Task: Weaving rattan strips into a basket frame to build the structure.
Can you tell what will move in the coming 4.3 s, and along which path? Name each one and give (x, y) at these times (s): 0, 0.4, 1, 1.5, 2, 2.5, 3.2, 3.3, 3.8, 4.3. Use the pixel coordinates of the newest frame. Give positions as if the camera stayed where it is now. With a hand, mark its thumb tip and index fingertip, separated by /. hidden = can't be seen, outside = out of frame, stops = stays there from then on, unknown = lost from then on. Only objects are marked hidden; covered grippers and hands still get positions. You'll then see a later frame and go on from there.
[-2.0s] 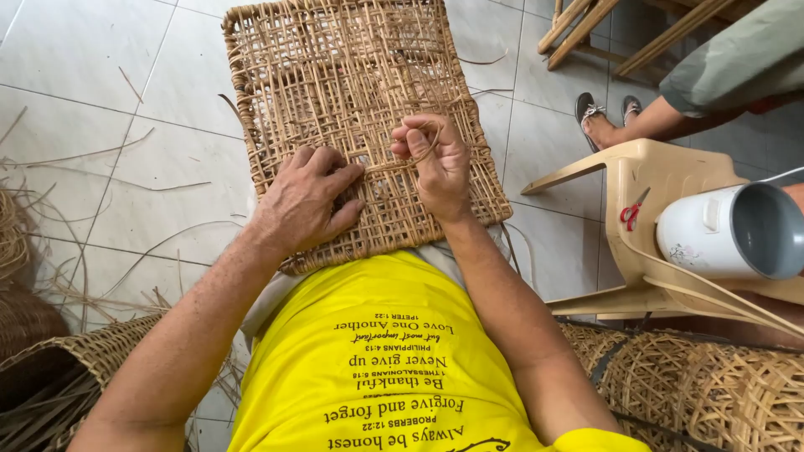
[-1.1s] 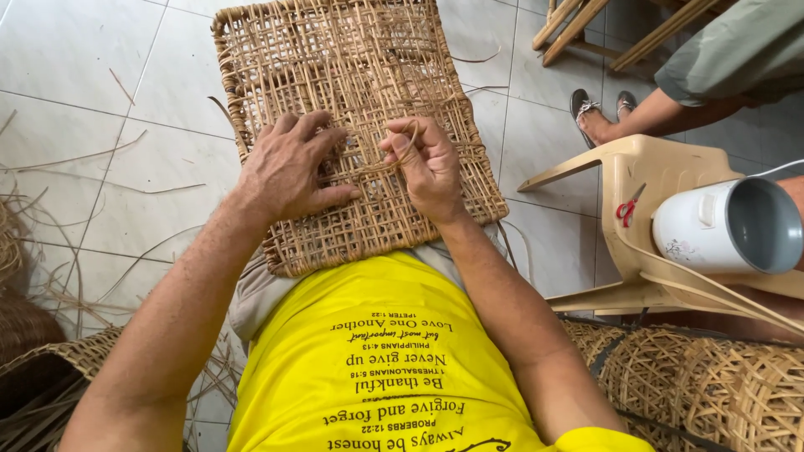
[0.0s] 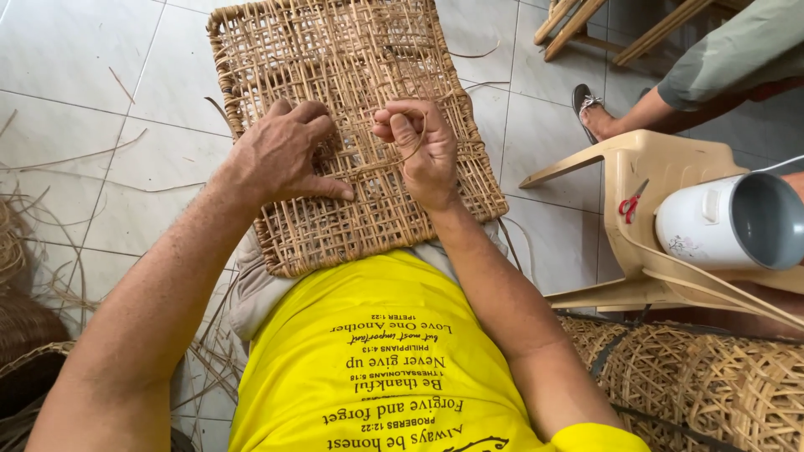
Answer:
thin rattan strip: (412, 151) (409, 151) (410, 147) (412, 144) (402, 133) (391, 129) (368, 106) (366, 103) (361, 102) (372, 120)
left hand: (358, 199)/(326, 132) (360, 198)/(332, 152) (360, 190)/(339, 145) (350, 185)/(342, 161) (353, 181)/(340, 158) (357, 183)/(341, 158) (359, 186)/(343, 164) (360, 186)/(344, 164) (360, 184)/(333, 139) (359, 189)/(333, 144)
right hand: (396, 116)/(389, 107) (396, 122)/(388, 114) (397, 123)/(388, 113) (400, 118)/(391, 110) (391, 102)/(384, 92) (380, 98)/(374, 90) (360, 80)/(351, 72) (358, 76)/(348, 69) (350, 76)/(342, 68) (350, 103)/(345, 92)

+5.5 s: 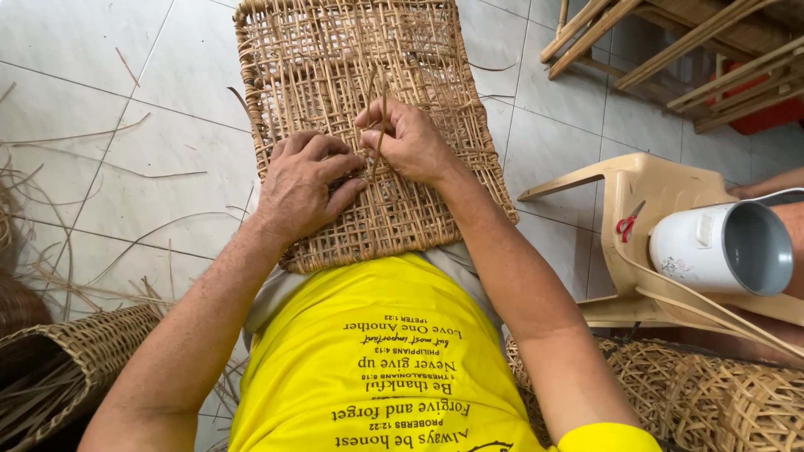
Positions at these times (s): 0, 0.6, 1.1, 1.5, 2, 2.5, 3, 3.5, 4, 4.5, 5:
thin rattan strip: (383, 116) (388, 121) (386, 154) (386, 158) (378, 126) (341, 101) (357, 113) (377, 73) (376, 44) (356, 122) (355, 104)
left hand: (360, 183)/(359, 165) (363, 182)/(361, 165) (354, 171)/(361, 141) (354, 167)/(350, 141) (352, 126)/(345, 132) (310, 19)/(300, 31) (339, 93)/(325, 67) (360, 101)/(356, 103) (359, 86)/(348, 86) (365, 114)/(348, 117) (363, 108)/(352, 116)
right hand: (366, 134)/(362, 122) (361, 140)/(361, 134) (372, 166)/(372, 171) (373, 172)/(371, 173) (374, 170)/(369, 163) (371, 188)/(356, 164) (369, 187)/(362, 159) (370, 186)/(367, 167) (377, 176)/(366, 164) (369, 177)/(367, 166) (369, 181)/(368, 171)

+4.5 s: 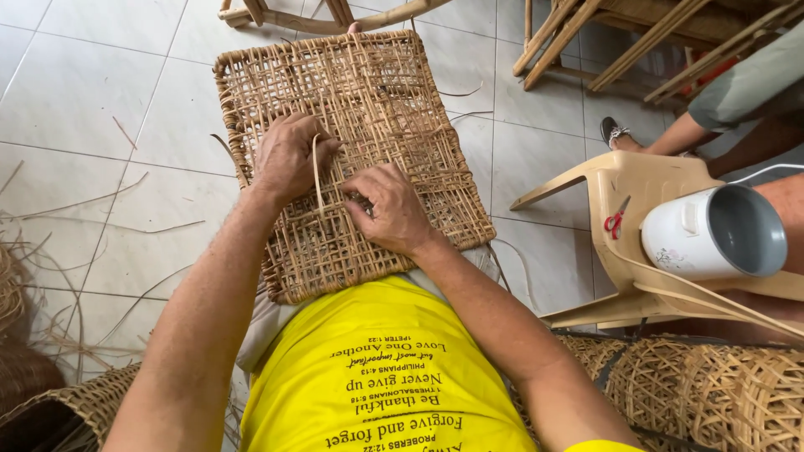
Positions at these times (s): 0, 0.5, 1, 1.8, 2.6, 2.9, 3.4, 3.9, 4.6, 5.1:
rectangular woven rattan basket frame: (348, 162) (349, 166) (348, 168) (364, 194) (363, 179) stops
thin rattan strip: (315, 157) (312, 141) (320, 70) (320, 70) (321, 128) (351, 125) (357, 125) (361, 120) (376, 150) (374, 148)
left hand: (339, 144)/(323, 149) (336, 138)/(327, 148) (257, 200)/(227, 181) (276, 226)/(248, 178) (348, 218)/(359, 194) (345, 218)/(353, 199) (347, 215)/(353, 194) stops
right hand: (349, 203)/(346, 193) (349, 207)/(347, 198) (452, 170)/(460, 147) (452, 217)/(462, 172) (336, 160)/(337, 154) (348, 152)/(343, 146) (345, 143)/(344, 136) (351, 138)/(352, 131) (333, 141)/(331, 133) (349, 137)/(343, 132)

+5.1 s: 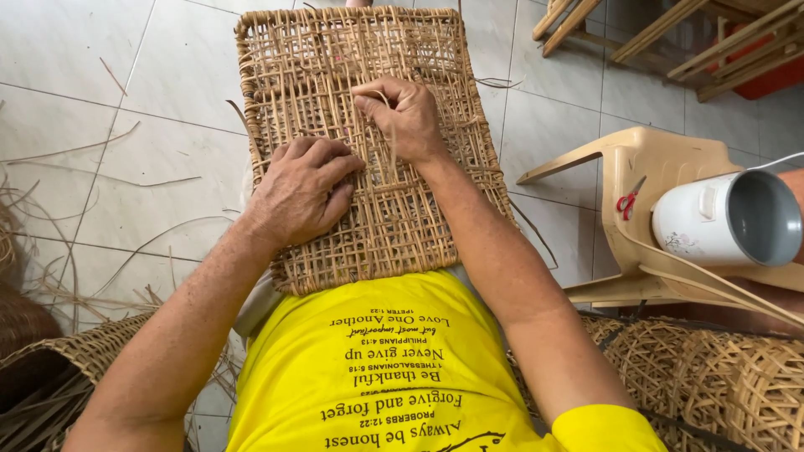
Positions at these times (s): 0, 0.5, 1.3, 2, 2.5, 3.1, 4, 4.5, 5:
thin rattan strip: (389, 114) (387, 120) (397, 115) (400, 114) (415, 98) (384, 98) (386, 103) (366, 93) (366, 93)
left hand: (352, 184)/(360, 163) (354, 181)/(364, 164) (347, 186)/(363, 159) (346, 179)/(361, 159) (350, 189)/(363, 160) (359, 186)/(358, 165) (350, 158)/(358, 136) (349, 158)/(354, 137) (353, 162)/(353, 107)
right hand: (359, 102)/(353, 95) (342, 107)/(335, 101) (351, 104)/(350, 100) (352, 103)/(350, 99) (350, 107)/(348, 103) (350, 109)/(348, 104) (358, 102)/(356, 98) stops

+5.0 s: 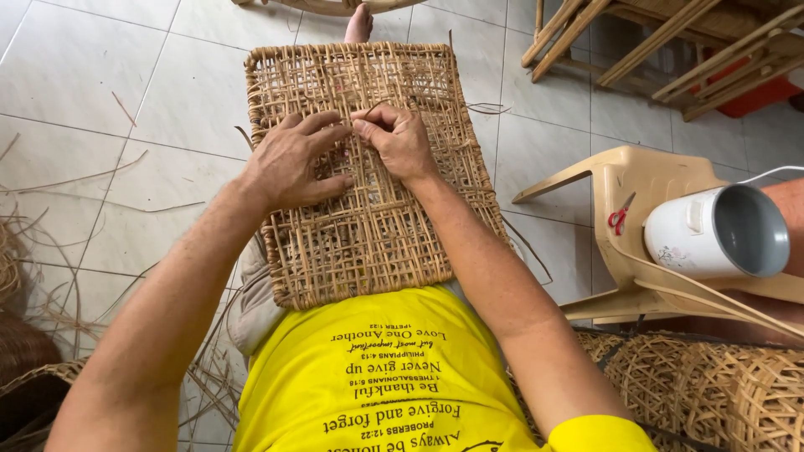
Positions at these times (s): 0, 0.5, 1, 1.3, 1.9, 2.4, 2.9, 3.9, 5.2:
thin rattan strip: (362, 114) (374, 96) (371, 82) (364, 80) (358, 65) (377, 102) (396, 114) (405, 130) (411, 116)
left hand: (351, 179)/(351, 128) (347, 182)/(350, 140) (352, 184)/(346, 151) (353, 184)/(347, 152) (353, 177)/(357, 138) (353, 166)/(359, 132) (364, 168)/(355, 145) (355, 202)/(347, 163) (353, 196)/(361, 174)
right hand: (353, 123)/(351, 117) (362, 106)/(359, 98) (368, 86)/(362, 77) (360, 80)/(367, 79) (355, 51)/(348, 29) (381, 103)/(369, 99) (407, 98)/(404, 81) (436, 78)/(416, 60) (446, 45)/(432, 46)

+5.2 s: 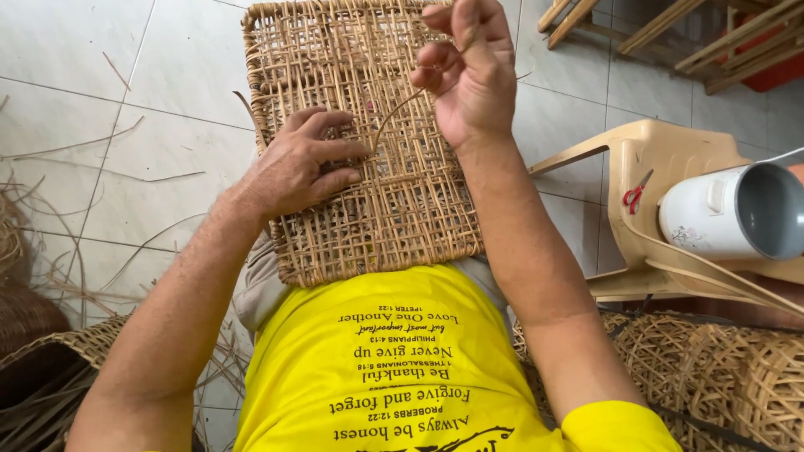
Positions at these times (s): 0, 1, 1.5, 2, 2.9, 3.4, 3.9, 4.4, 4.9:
thin rattan strip: (425, 88) (416, 70) (381, 63) (306, 105) (423, 74) (426, 82) (428, 81) (427, 74) (426, 75)
left hand: (359, 175)/(368, 152) (358, 170)/(368, 150) (360, 175)/(364, 152) (348, 171)/(343, 171) (373, 160)/(371, 148) (378, 163)/(374, 149) (376, 159)/(372, 151) (378, 155)/(376, 145) (361, 149)/(371, 140)
right hand: (466, 7)/(450, 9) outside/(428, 1) outside (278, 45)/(251, 29) (421, 19)/(407, 14) (451, 9)/outside (449, 14)/(435, 3) (451, 11)/(437, 2) (455, 11)/outside

